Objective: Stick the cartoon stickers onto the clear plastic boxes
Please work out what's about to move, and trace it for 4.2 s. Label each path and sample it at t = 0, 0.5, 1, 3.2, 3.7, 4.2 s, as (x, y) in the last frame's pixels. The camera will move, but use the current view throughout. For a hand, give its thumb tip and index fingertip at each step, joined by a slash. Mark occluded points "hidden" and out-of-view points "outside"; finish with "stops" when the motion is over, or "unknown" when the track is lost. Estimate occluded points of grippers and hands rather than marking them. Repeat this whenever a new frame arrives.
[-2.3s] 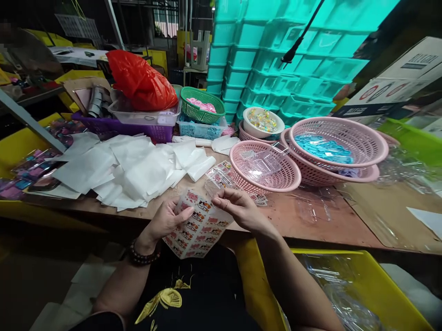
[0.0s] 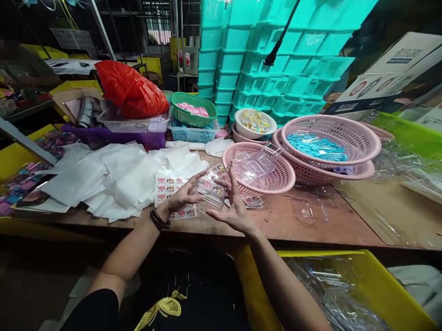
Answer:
stack of clear plastic boxes with stickers: (212, 188) (209, 196) (207, 196) hidden hidden hidden
left hand: (203, 197)/(207, 170) (197, 187)/(200, 178) (190, 185)/(199, 181) unknown
right hand: (207, 209)/(227, 170) (221, 205)/(225, 207) (211, 201)/(219, 205) unknown

